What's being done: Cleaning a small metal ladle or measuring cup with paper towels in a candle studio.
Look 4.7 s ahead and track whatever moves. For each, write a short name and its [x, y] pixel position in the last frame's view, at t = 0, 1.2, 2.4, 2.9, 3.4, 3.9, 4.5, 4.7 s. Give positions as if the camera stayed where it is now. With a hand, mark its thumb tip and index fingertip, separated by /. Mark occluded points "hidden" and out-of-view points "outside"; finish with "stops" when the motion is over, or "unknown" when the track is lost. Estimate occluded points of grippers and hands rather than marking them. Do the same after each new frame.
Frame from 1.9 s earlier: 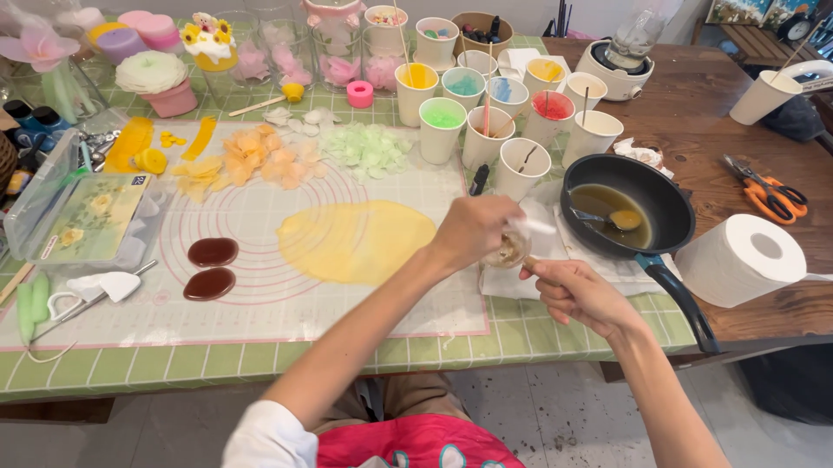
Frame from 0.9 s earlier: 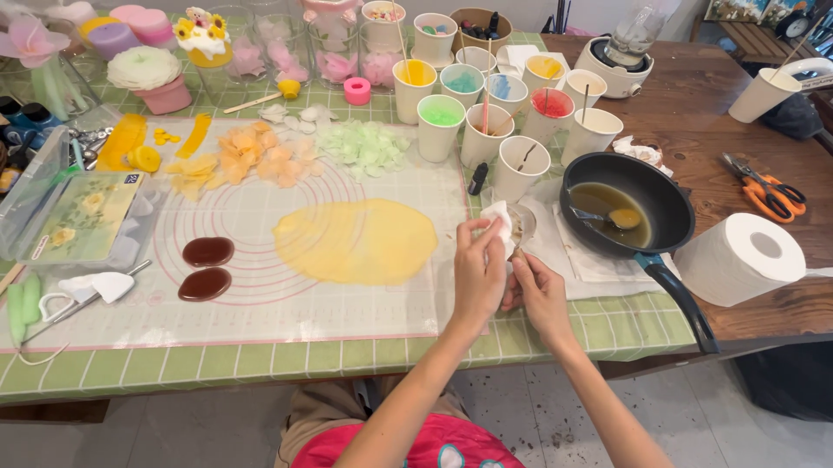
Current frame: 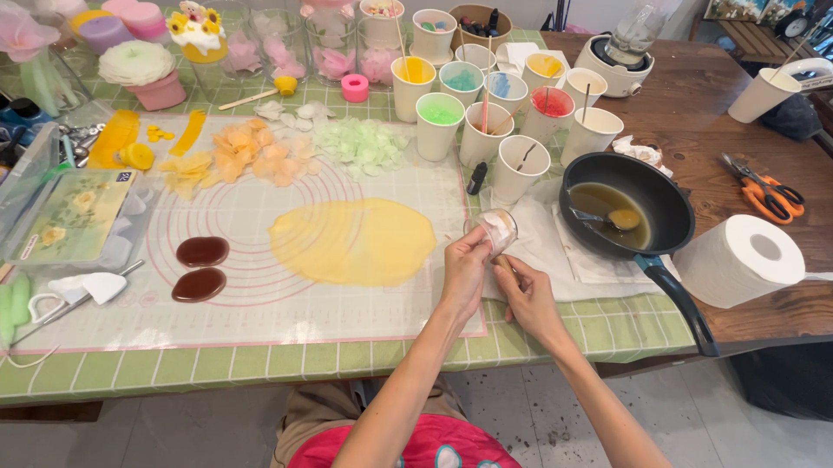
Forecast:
small glass measuring cup with wooden handle: [497, 230] [494, 240] [497, 240] [498, 238] [499, 238] [537, 225] [538, 193] [532, 194]
white paper tissue: [495, 233] [497, 243] [496, 247] [495, 246] [492, 247] [488, 236] [471, 244] [468, 246]
left hand: [490, 244]/[499, 221] [480, 247]/[497, 244] [482, 250]/[500, 246] [483, 250]/[498, 247] [483, 249]/[496, 247] [465, 237]/[485, 218] [453, 243]/[464, 227] [457, 248]/[464, 223]
right hand: [496, 271]/[489, 261] [498, 271]/[487, 264] [499, 271]/[489, 263] [501, 269]/[489, 266] [503, 268]/[490, 264] [526, 250]/[513, 262] [489, 243]/[508, 237] [487, 242]/[507, 239]

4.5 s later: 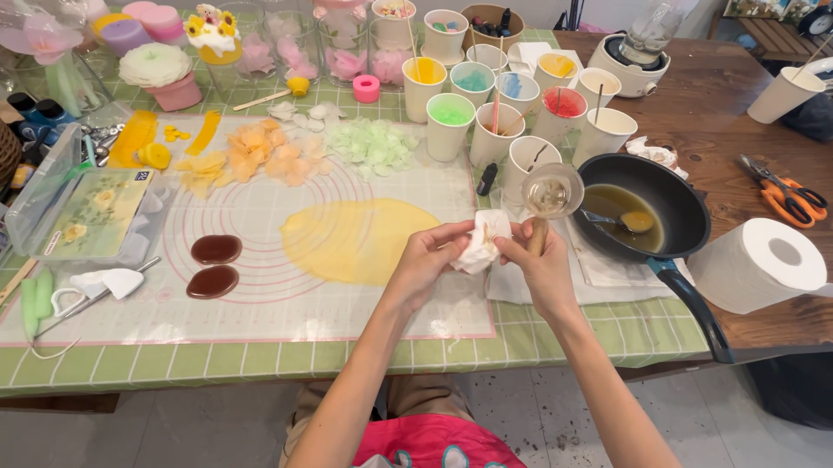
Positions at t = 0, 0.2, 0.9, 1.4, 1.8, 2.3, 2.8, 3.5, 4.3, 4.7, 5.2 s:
small glass measuring cup with wooden handle: [552, 191] [546, 192] [517, 207] [517, 221] [526, 220] [501, 227] [501, 231] [497, 231] [489, 234] stops
white paper tissue: [483, 242] [480, 244] [461, 228] [485, 241] [473, 237] [501, 232] [498, 245] [492, 241] [483, 241] stops
left hand: [465, 241]/[476, 225] [468, 246]/[476, 221] [457, 231]/[457, 217] [493, 248]/[485, 228] [477, 241]/[474, 234] [490, 241]/[490, 230] [491, 253]/[505, 243] [493, 249]/[501, 242] [470, 248]/[490, 238] [484, 244]/[493, 241] [483, 245]/[493, 243]
right hand: [501, 241]/[521, 235] [499, 240]/[519, 237] [508, 253]/[499, 231] [502, 263]/[503, 234] [512, 259]/[519, 251] [508, 261]/[499, 266] [510, 259]/[500, 266] [506, 254]/[498, 267] [499, 257]/[494, 268] stops

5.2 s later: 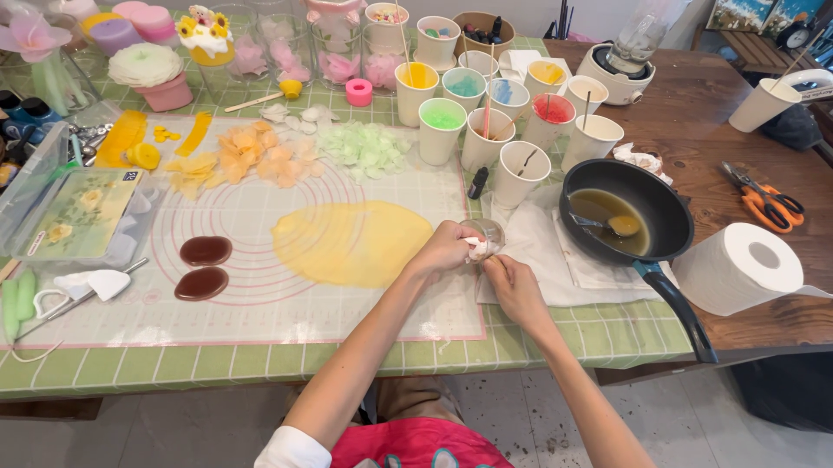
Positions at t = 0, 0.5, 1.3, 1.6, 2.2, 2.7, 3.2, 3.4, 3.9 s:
small glass measuring cup with wooden handle: [484, 238] [500, 225] [523, 202] [510, 207] [505, 221] [508, 228] [506, 228] stops
white paper tissue: [476, 246] [464, 237] [468, 236] [464, 239] [499, 229] [508, 236] [499, 243] [498, 242] [488, 244]
left hand: [478, 249]/[488, 247] [445, 251]/[474, 232] [463, 234]/[470, 229] [469, 237]/[466, 232] [483, 244]/[489, 229] [493, 254]/[498, 239] [491, 251]/[494, 244] [492, 244]/[495, 242] [492, 235]/[496, 244]
right hand: [488, 263]/[487, 268] [502, 257]/[495, 270] [484, 252]/[503, 246] [495, 260]/[488, 242] [500, 256]/[499, 252] stops

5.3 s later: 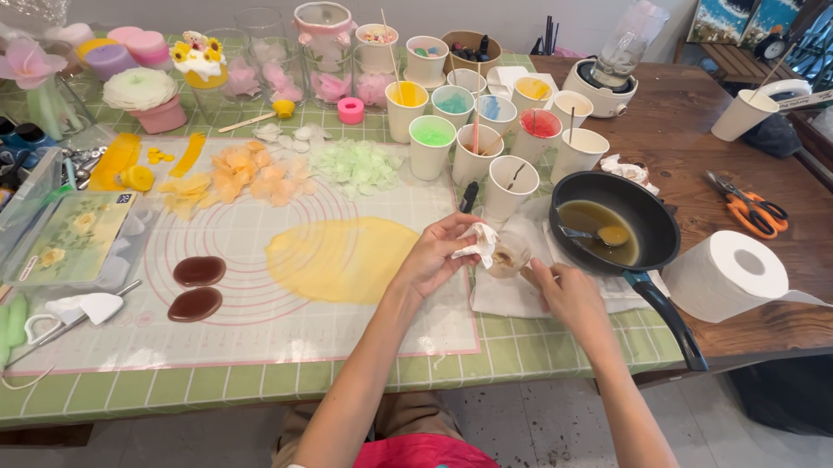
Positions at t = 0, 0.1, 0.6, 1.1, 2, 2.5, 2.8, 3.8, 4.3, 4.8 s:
small glass measuring cup with wooden handle: [506, 255] [505, 255] [505, 255] [505, 255] [505, 255] [505, 255] [504, 257] [488, 262] stops
white paper tissue: [479, 243] [481, 243] [495, 244] [492, 251] [515, 217] [479, 206] [496, 234] [494, 263] [491, 251] [485, 264]
left hand: [472, 239]/[479, 222] [474, 239]/[480, 222] [488, 241]/[493, 228] [489, 239]/[490, 234] [508, 228]/[499, 198] [484, 209]/[482, 198] [497, 243]/[497, 224] [492, 265]/[499, 257] [487, 247]/[495, 239] [486, 260]/[496, 257]
right hand: [531, 264]/[537, 297] [537, 264]/[556, 273] [511, 245]/[502, 236] [506, 251]/[505, 237] [526, 226]/[511, 223] [546, 265]/[534, 266] [520, 276]/[503, 286] [510, 268]/[501, 277] stops

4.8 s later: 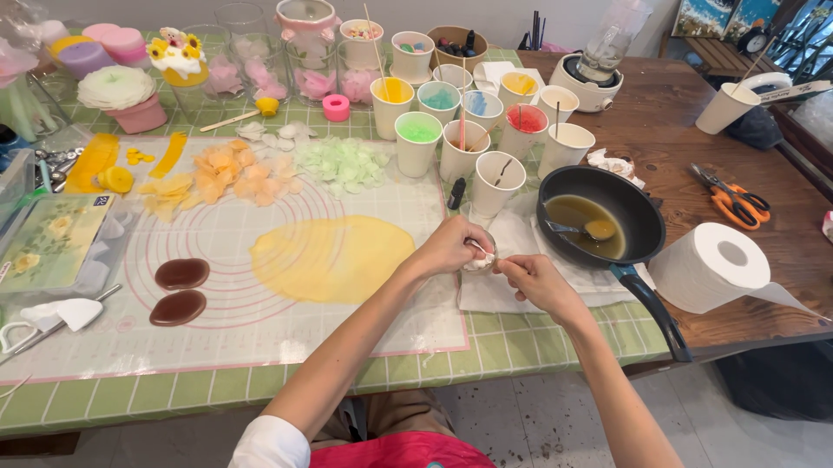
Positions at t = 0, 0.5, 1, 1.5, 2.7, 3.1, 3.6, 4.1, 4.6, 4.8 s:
left hand: [480, 255]/[490, 252] [470, 261]/[482, 259] [476, 253]/[478, 249] [459, 256]/[466, 255] [481, 264]/[477, 262] [476, 266]/[475, 266] [477, 270]/[485, 263] [478, 266]/[478, 264] [467, 280]/[477, 265] [470, 271]/[477, 262]
right hand: [501, 265]/[493, 275] [497, 264]/[492, 274] [493, 263]/[493, 271] [479, 273]/[485, 274] [496, 289]/[486, 282] [495, 294]/[489, 282] [492, 291]/[489, 279] stops

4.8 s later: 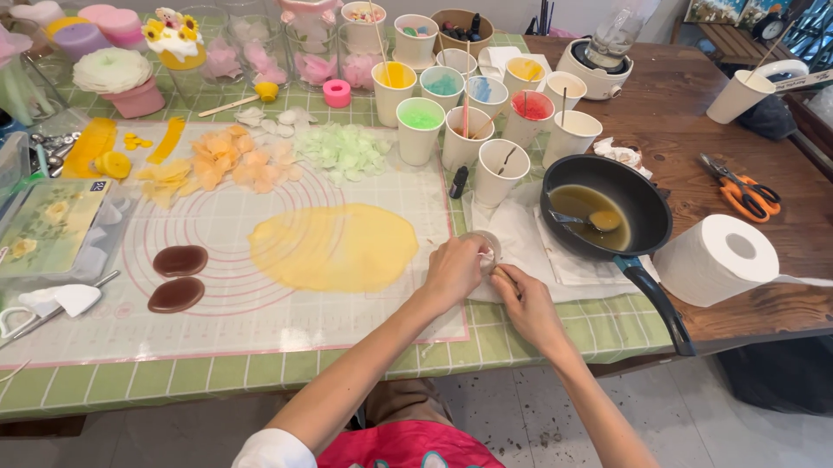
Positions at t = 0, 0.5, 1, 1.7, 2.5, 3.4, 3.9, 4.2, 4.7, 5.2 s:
small glass measuring cup with wooden handle: [482, 251] [473, 253] [482, 240] [487, 238] [498, 245] [565, 213] [565, 213] [565, 213] [518, 243] [709, 28]
white paper tissue: [485, 255] [477, 252] [485, 237] [484, 236] [533, 204] [598, 172] [636, 154] [636, 154] [636, 154] hidden
left hand: [477, 259]/[484, 250] [477, 252]/[478, 253] [479, 248]/[486, 238] [472, 251]/[479, 230] [520, 199]/[527, 197] [607, 147]/[610, 148] [628, 151]/[627, 143] [641, 135]/[643, 132] [434, 182]/[433, 184] outside/[548, 20]
right hand: [495, 279]/[494, 267] [481, 283]/[485, 269] [493, 272]/[498, 255] [495, 266]/[500, 254] [512, 264]/[500, 275] [643, 208]/[639, 218] [670, 210]/[669, 207] [614, 246]/[608, 244] [524, 283]/[531, 277] [709, 130]/[678, 158]

